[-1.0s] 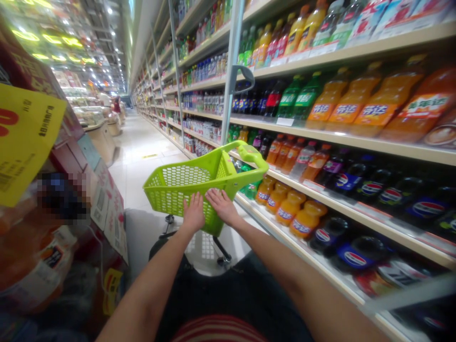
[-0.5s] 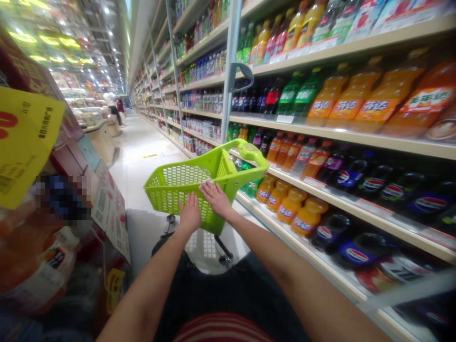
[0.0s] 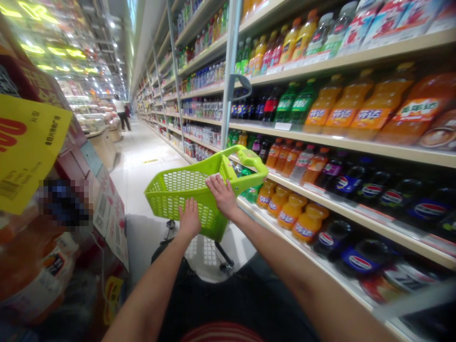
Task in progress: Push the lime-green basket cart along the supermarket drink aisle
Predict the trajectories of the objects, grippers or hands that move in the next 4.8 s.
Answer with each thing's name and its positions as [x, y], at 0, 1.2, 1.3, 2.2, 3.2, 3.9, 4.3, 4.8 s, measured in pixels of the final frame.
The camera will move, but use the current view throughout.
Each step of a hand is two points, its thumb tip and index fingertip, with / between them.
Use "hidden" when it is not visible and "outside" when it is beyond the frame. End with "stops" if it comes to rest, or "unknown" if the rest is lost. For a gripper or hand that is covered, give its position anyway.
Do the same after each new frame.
lime-green shopping cart: [203, 193] [206, 194] [207, 195] [204, 192] [215, 195] stops
small white wipe: [215, 180] [244, 178] [243, 180] [261, 166] [239, 179] [236, 177] [211, 190] [200, 192]
left hand: [195, 220]/[195, 201] [221, 216]/[223, 196] [224, 215]/[226, 195] [217, 204]/[213, 184] [219, 213]/[220, 192] [197, 215]/[194, 194] [193, 216]/[190, 196] [182, 216]/[181, 198]
right hand: [217, 193]/[207, 183] [246, 194]/[237, 182] [246, 195]/[236, 184] [264, 179]/[253, 167] [242, 188]/[230, 179] [240, 188]/[230, 177] [215, 200]/[205, 189] [204, 201]/[195, 192]

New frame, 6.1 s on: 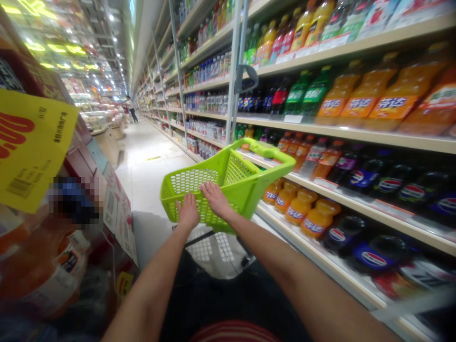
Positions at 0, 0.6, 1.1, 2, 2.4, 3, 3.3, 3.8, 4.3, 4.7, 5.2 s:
lime-green shopping cart: [221, 188] [224, 187] [223, 186] [220, 183] [221, 180] [214, 176] [211, 174] [212, 174] [220, 174] stops
small white wipe: [207, 187] [252, 173] [245, 201] [219, 188] [203, 189] [176, 192] [176, 180] [181, 183] [180, 194] [195, 200] [202, 190]
left hand: [195, 212]/[194, 194] [216, 210]/[214, 191] [234, 221]/[234, 202] [208, 220]/[207, 202] [185, 218]/[182, 202] [174, 223]/[169, 207] [169, 210]/[163, 196] [175, 215]/[170, 201] [176, 220]/[172, 205] [190, 220]/[187, 204] [198, 212]/[194, 196]
right hand: [212, 195]/[202, 186] [254, 184]/[245, 173] [250, 209]/[240, 202] [222, 198]/[213, 189] [208, 200]/[198, 192] [181, 203]/[171, 196] [180, 187]/[172, 180] [185, 191]/[176, 185] [184, 204]/[175, 200] [198, 209]/[189, 204] [205, 200]/[197, 193]

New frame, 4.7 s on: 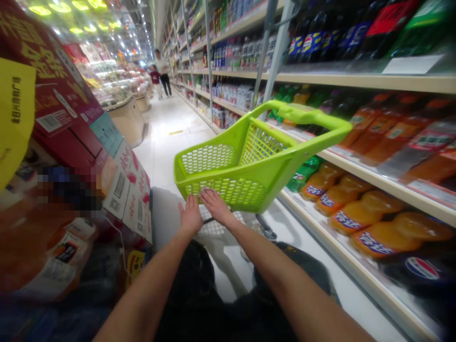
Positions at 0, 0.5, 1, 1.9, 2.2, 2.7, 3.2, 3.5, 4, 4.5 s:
small white wipe: [205, 193] [214, 184] [223, 191] [240, 184] [246, 175] [266, 165] [279, 166] [307, 147] [299, 154] [265, 178]
left hand: [197, 217]/[196, 197] [206, 212]/[203, 191] [228, 207]/[230, 198] [224, 204]/[226, 186] [231, 203]/[233, 184] [241, 200]/[245, 181] [254, 195]/[259, 175] [265, 190]/[270, 169] [264, 188]/[269, 168] [250, 194]/[254, 175]
right hand: [208, 204]/[198, 198] [217, 197]/[208, 187] [229, 204]/[222, 189] [246, 196]/[236, 185] [246, 188]/[238, 178] [269, 182]/[261, 167] [285, 182]/[275, 167] [304, 164]/[300, 145] [299, 171]/[293, 154] [268, 189]/[258, 177]

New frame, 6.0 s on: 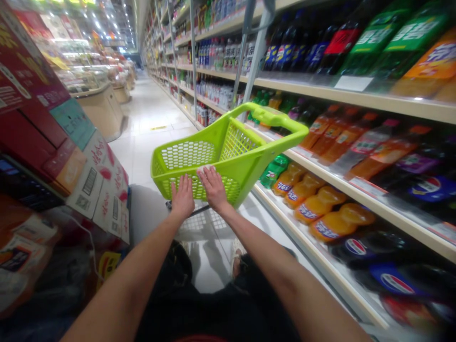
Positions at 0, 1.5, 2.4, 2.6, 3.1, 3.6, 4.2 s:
small white wipe: [204, 171] [163, 183] [191, 190] [195, 174] [211, 182] [228, 177] [241, 165]
left hand: [189, 197]/[190, 179] [156, 208]/[152, 189] [172, 206]/[172, 187] [183, 203]/[183, 184] [193, 201]/[195, 182] [205, 198]/[204, 177] [211, 192]/[213, 171]
right hand: [208, 185]/[199, 174] [163, 194]/[154, 187] [193, 199]/[184, 193] [200, 187]/[190, 177] [216, 192]/[205, 183] [232, 187]/[223, 177] [247, 177]/[235, 166]

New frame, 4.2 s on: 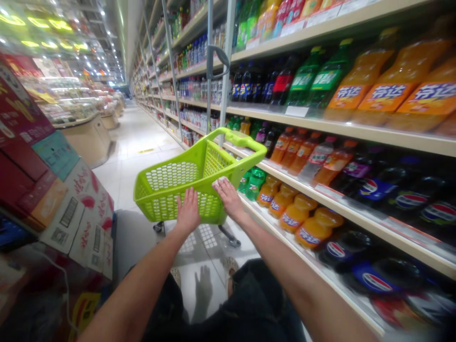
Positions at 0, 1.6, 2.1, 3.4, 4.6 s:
lime-green shopping cart: [196, 182] [199, 196] [200, 200] [204, 199] [213, 197]
small white wipe: [219, 183] [214, 181] [225, 184] [197, 198] [193, 201]
left hand: [194, 211]/[195, 191] [153, 148]/[167, 140] [166, 227]/[162, 204] [172, 237]/[168, 210] [168, 239]/[162, 214]
right hand: [225, 194]/[214, 185] [215, 187]/[209, 183] [215, 195]/[207, 185] [204, 207]/[192, 197] [197, 211]/[188, 199]

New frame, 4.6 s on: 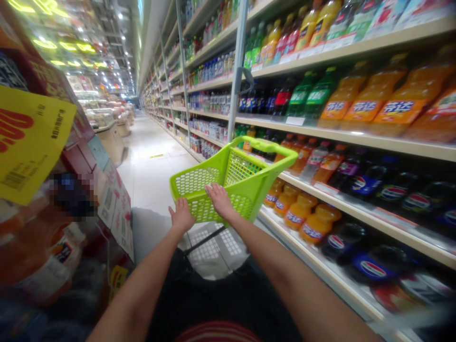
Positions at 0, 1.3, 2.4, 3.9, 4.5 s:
lime-green shopping cart: [228, 184] [230, 180] [227, 184] [210, 184] [204, 182]
small white wipe: [212, 188] [207, 197] hidden hidden hidden
left hand: [192, 217]/[187, 198] [205, 204]/[204, 192] [190, 210]/[193, 202] [194, 207]/[196, 203] [198, 206]/[200, 199]
right hand: [215, 196]/[208, 186] [209, 204]/[205, 184] [219, 207]/[217, 193] [222, 204]/[222, 196] [213, 213]/[215, 200]

